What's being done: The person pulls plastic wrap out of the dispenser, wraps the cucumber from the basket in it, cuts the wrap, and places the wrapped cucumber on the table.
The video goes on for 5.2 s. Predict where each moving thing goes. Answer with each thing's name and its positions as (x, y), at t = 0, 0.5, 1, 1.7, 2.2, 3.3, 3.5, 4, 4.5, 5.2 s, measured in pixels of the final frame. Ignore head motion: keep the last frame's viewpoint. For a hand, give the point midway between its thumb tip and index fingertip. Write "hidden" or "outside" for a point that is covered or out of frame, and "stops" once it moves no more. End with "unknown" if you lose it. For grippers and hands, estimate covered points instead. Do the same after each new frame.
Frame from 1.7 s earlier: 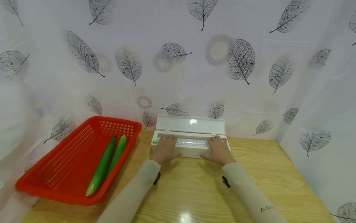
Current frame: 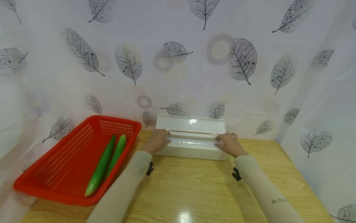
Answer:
left hand: (171, 139) (166, 136) (165, 137) (165, 134) (165, 135) (164, 132) stops
right hand: (215, 143) (217, 143) (217, 143) (220, 139) (221, 137) (225, 133) (226, 132) (228, 131) (230, 131) (232, 131)

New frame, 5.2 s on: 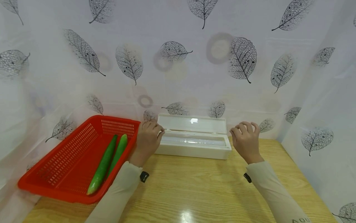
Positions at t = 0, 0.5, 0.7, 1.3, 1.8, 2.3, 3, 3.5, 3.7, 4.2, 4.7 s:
clear plastic wrap: (195, 138) (195, 138) (196, 138) (195, 138) (196, 138) (196, 138) (197, 139) (197, 139) (196, 140) (197, 143) (195, 164)
left hand: (163, 131) (162, 131) (162, 131) (161, 131) (161, 131) (161, 131) (159, 133) (157, 134) (157, 135) (155, 142) (154, 180)
right hand: (232, 129) (234, 130) (235, 131) (237, 131) (239, 131) (241, 131) (244, 133) (247, 135) (247, 135) (249, 144) (239, 182)

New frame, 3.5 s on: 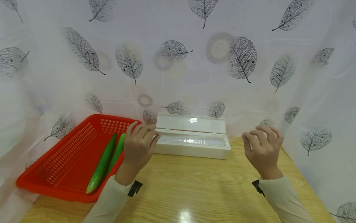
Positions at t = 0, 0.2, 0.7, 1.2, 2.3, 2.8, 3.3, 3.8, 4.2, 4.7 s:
clear plastic wrap: (196, 139) (196, 139) (196, 143) (194, 163) (191, 171) stops
left hand: (157, 133) (157, 134) (155, 141) (154, 179) (154, 193) (161, 189) (164, 188) (167, 168) (152, 132) (122, 130)
right hand: (246, 134) (247, 135) (249, 143) (239, 182) (226, 201) (221, 197) (222, 194) (215, 160) (219, 137) (220, 135)

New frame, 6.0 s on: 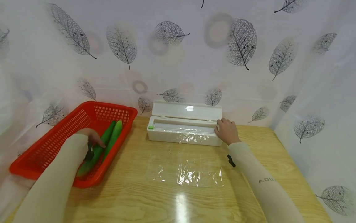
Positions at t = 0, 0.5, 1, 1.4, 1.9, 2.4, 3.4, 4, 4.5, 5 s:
dark green cucumber: (97, 149) (96, 147) (93, 139) (100, 124) (138, 124) (160, 134) (179, 144) (185, 150) (185, 164) (185, 169)
left hand: (99, 146) (100, 144) (95, 139) (102, 125) (144, 123) (165, 134) (182, 142) (173, 150) (174, 163) (173, 169)
right hand: (217, 125) (217, 125) (217, 125) (217, 125) (218, 125) (214, 124) (196, 144) (202, 153) (200, 169) (199, 173)

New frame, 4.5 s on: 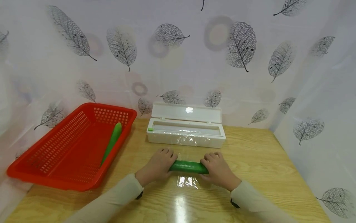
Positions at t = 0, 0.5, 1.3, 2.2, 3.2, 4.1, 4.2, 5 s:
left hand: (174, 165) (173, 171) (177, 173) (179, 173) (179, 172) (179, 171) (178, 171) (178, 167)
right hand: (200, 171) (199, 175) (209, 176) (218, 187) (217, 177) (214, 172) (215, 171) (198, 174)

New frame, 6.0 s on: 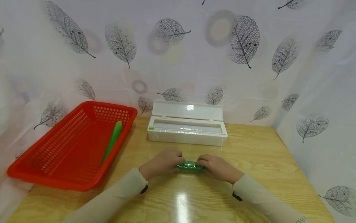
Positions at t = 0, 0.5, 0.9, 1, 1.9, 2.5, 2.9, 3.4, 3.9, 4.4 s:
dark green cucumber: (189, 167) (189, 166) (189, 164) (189, 163) (190, 161) (190, 159) stops
clear plastic wrap: (189, 153) (189, 152) (189, 150) (189, 149) (190, 146) stops
left hand: (181, 167) (181, 166) (180, 163) (181, 163) (178, 161) (178, 158) (176, 158) (178, 157) (183, 158) (184, 156)
right hand: (199, 168) (198, 167) (198, 165) (198, 164) (201, 162) (201, 160) stops

